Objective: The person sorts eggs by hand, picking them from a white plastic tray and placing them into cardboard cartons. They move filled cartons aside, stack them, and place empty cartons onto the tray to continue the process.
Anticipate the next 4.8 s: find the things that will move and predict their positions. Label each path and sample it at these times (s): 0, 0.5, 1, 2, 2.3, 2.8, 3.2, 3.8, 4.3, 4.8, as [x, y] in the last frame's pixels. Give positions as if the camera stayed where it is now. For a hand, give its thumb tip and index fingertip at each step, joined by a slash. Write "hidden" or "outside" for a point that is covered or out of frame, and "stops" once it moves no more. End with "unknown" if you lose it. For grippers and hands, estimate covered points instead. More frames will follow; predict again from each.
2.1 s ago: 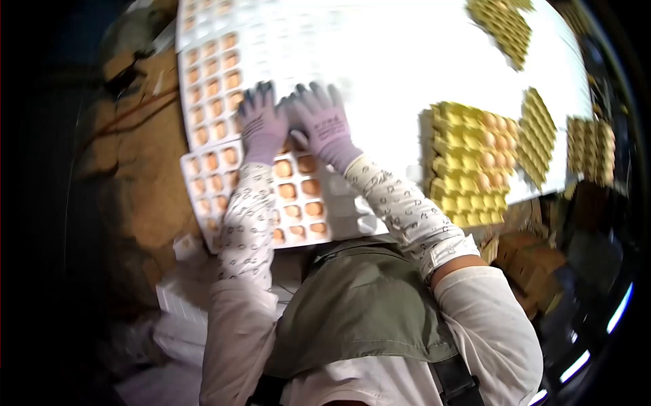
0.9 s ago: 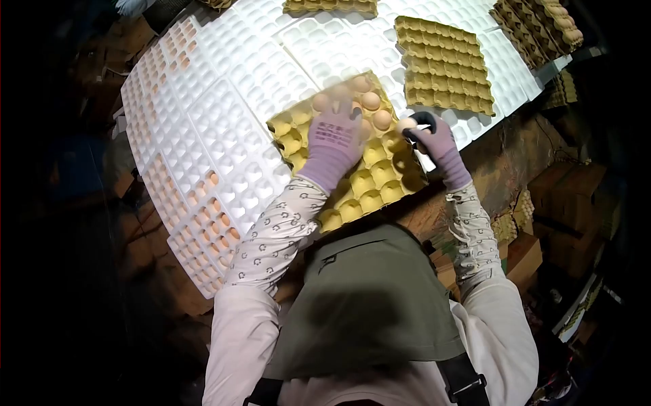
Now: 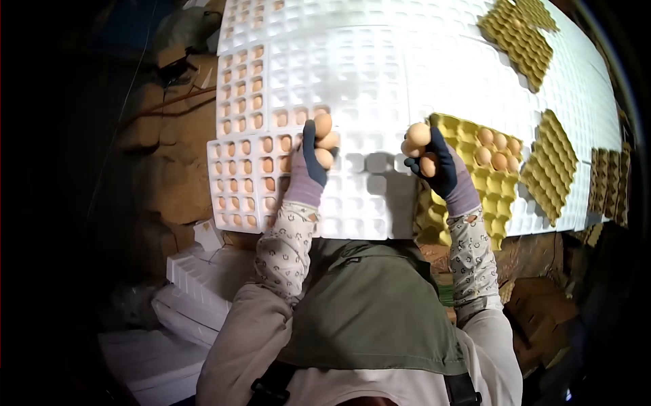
yellow egg carton: [473, 181] [473, 181] [473, 181] [473, 181] [473, 181] [473, 181] [473, 181] [473, 181] [466, 193] [565, 162]
handful of brown eggs: [419, 147] [316, 81] hidden hidden hidden hidden hidden hidden hidden hidden
handful of brown eggs: hidden hidden hidden hidden [510, 145] [415, 107] [271, 64] hidden hidden hidden
handful of brown eggs: hidden hidden hidden hidden [534, 156] [493, 129] [327, 58] hidden hidden hidden
left hand: [314, 126]/[324, 125] [279, 96]/[271, 77] [302, 79]/[284, 60] [508, 140]/[512, 125] [508, 153]/[508, 135] [389, 82]/[420, 91] [277, 62]/[274, 64] [267, 30]/[255, 14] [355, 74]/[344, 48] [433, 239]/[443, 218]
right hand: [433, 129]/[412, 134] [309, 79]/[311, 64] [343, 117]/[350, 90] [510, 164]/[520, 165] [534, 157]/[536, 142] [513, 120]/[487, 109] [324, 59]/[330, 63] [284, 44]/[289, 27] [507, 203]/[520, 204] [582, 208]/[582, 206]

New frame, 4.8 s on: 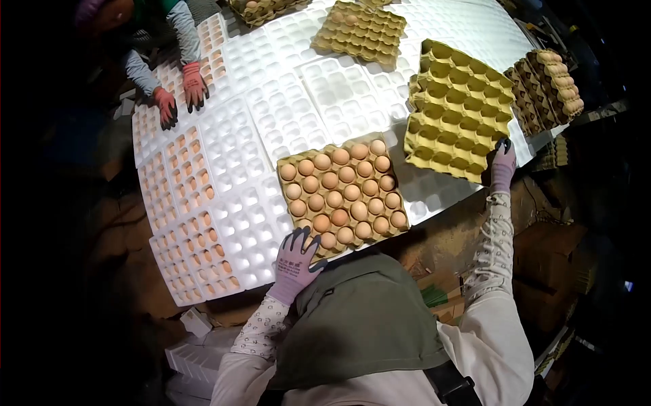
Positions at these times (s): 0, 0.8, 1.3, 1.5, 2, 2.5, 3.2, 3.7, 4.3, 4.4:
yellow egg carton: [459, 112] [447, 124] stops
handful of brown eggs: hidden hidden [298, 224] [276, 253] [244, 279] hidden hidden hidden hidden hidden
handful of brown eggs: hidden [372, 219] [325, 222] [315, 211] [275, 268] hidden hidden hidden hidden hidden
handful of brown eggs: hidden hidden hidden hidden hidden hidden hidden hidden [345, 174] [326, 181]
left hand: [320, 259]/[317, 236] [333, 253]/[328, 234] [307, 238]/[299, 223] [270, 253]/[270, 242] [257, 284]/[244, 276] [247, 281]/[228, 265] [259, 269]/[241, 254] [287, 193]/[285, 188] [296, 205]/[286, 190] [290, 197]/[279, 187]
right hand: [500, 140]/[502, 138] [368, 233]/[363, 218] [327, 230]/[320, 217] [324, 228]/[320, 223] [282, 273]/[276, 265] [242, 274]/[234, 257] [347, 231]/[337, 218] [336, 207]/[338, 197] [339, 183]/[331, 170] [333, 185]/[330, 177]

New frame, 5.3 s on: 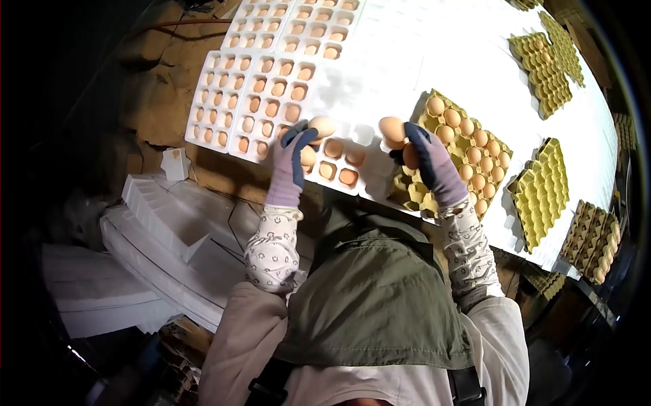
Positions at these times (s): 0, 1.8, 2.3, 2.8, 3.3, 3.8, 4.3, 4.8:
handful of brown eggs: hidden [473, 122] [436, 103] [355, 77] hidden hidden hidden hidden
handful of brown eggs: hidden [511, 170] [504, 141] [392, 86] hidden hidden hidden hidden
handful of brown eggs: hidden hidden hidden hidden hidden hidden [483, 185] [469, 161]
handful of brown eggs: hidden hidden hidden hidden hidden hidden [499, 245] [495, 216]
left hand: [317, 135]/[318, 130] [474, 129]/[476, 113] [417, 77]/[441, 94] [357, 90]/[357, 71] [371, 44]/[367, 23] [452, 232]/[468, 211] [489, 185]/[484, 180] [482, 183]/[482, 170]
right hand: [401, 131]/[392, 133] [517, 165]/[510, 161] [510, 132]/[499, 129] [394, 97]/[396, 80] [372, 68]/[382, 50] [470, 239]/[483, 223] [491, 247]/[498, 232] [490, 222]/[499, 208]

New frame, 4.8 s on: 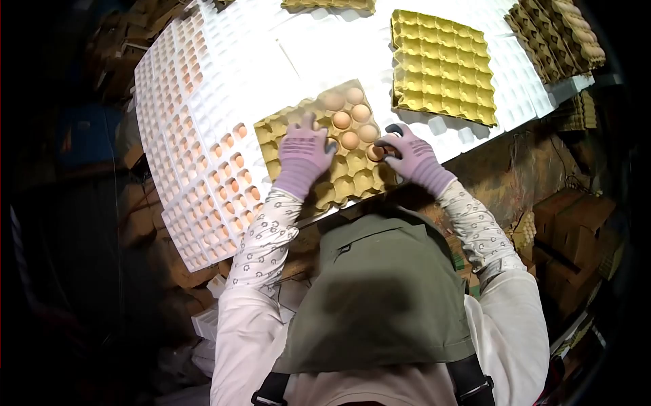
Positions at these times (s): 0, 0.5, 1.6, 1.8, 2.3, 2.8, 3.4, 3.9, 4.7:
tan cardboard egg carton: [328, 148] [328, 148] [328, 148] [328, 148] [328, 148] [328, 148] [328, 148] [328, 148] [331, 130]
handful of brown eggs: [291, 149] [265, 148] hidden hidden hidden hidden hidden hidden hidden
handful of brown eggs: [387, 147] [331, 128] hidden hidden hidden hidden hidden hidden hidden
handful of brown eggs: hidden hidden hidden hidden [335, 109] [333, 99] [192, 106] hidden hidden
handful of brown eggs: hidden hidden hidden hidden [361, 111] [352, 92] [216, 89] hidden hidden
left hand: [329, 145]/[322, 135] [252, 145]/[264, 138] [216, 105]/[197, 98] [324, 142]/[317, 125] [342, 119]/[330, 110] [335, 108]/[324, 96] [198, 107]/[191, 105] [183, 92]/[173, 85] [211, 124]/[209, 119]
right hand: [388, 157]/[383, 137] [334, 132]/[324, 115] [258, 126]/[259, 98] [365, 130]/[360, 108] [371, 116]/[366, 101] [361, 98]/[349, 80] [213, 94]/[219, 80] [200, 93]/[198, 77] [401, 111]/[407, 102]

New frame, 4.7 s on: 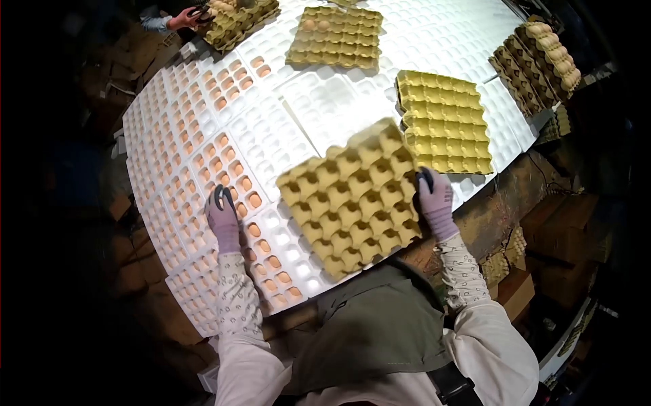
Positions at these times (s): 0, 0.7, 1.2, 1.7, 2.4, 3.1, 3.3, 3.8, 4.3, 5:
tan cardboard egg carton: [353, 199] [447, 119] [418, 111] [183, 207] [192, 213] stops
stack of filled egg cartons: [539, 66] [539, 66] [539, 66] [539, 66] [539, 66] [543, 61] [547, 60] [497, 110] [445, 133] [445, 133]
left hand: [225, 194]/[220, 187] [321, 237]/[297, 223] [319, 239]/[295, 226] [318, 239]/[297, 228] [516, 91]/[499, 76] [539, 56]/[538, 65] [538, 62]/[537, 69] [465, 122]/[464, 119] [442, 170]/[418, 151] [455, 163]/[444, 140]
right hand: [420, 179]/[423, 168] [460, 162]/[463, 160] [447, 167]/[444, 165] [234, 209]/[229, 193] [586, 67]/[584, 65] [565, 55]/[561, 57] [576, 50]/[570, 49] [535, 95]/[521, 89] [499, 137]/[498, 116] [488, 170]/[482, 155]

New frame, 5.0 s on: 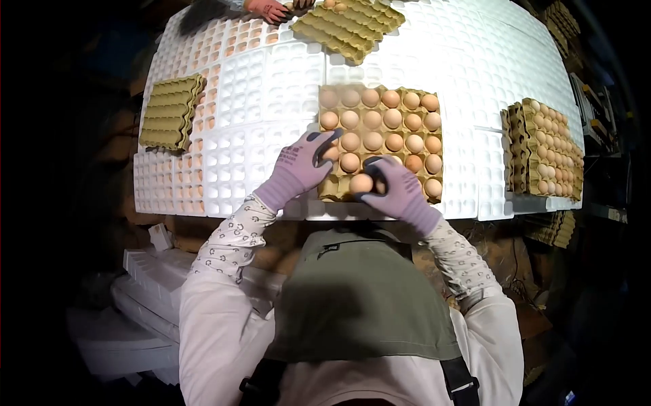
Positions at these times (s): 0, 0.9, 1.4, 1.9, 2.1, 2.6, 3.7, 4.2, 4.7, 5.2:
handful of brown eggs: [330, 152] [215, 207] hidden hidden hidden hidden hidden hidden hidden hidden
handful of brown eggs: [366, 184] [232, 208] hidden hidden hidden hidden hidden hidden hidden hidden
handful of brown eggs: hidden hidden hidden hidden [327, 134] [331, 98] hidden hidden hidden hidden
handful of brown eggs: hidden hidden hidden hidden [388, 136] [393, 112] hidden hidden hidden hidden
handful of brown eggs: hidden hidden hidden hidden hidden hidden hidden hidden [391, 161] [413, 143]
handful of brown eggs: hidden hidden hidden hidden hidden hidden hidden hidden [464, 197] [440, 155]
left hand: [331, 161]/[334, 136] [220, 218]/[212, 202] [200, 185]/[194, 168] [312, 163]/[313, 128] [332, 140]/[331, 123] [335, 112]/[342, 100] [196, 155]/[190, 139] [355, 195]/[359, 161] [390, 165]/[390, 149] [419, 167]/[418, 153]
right hand: [368, 189]/[370, 171] [236, 218]/[231, 202] [217, 206]/[215, 187] [372, 155]/[368, 142] [383, 141]/[384, 125] [388, 120]/[387, 97] [213, 166]/[212, 147] [420, 196]/[426, 174] [447, 203]/[448, 180] [442, 176]/[440, 152]

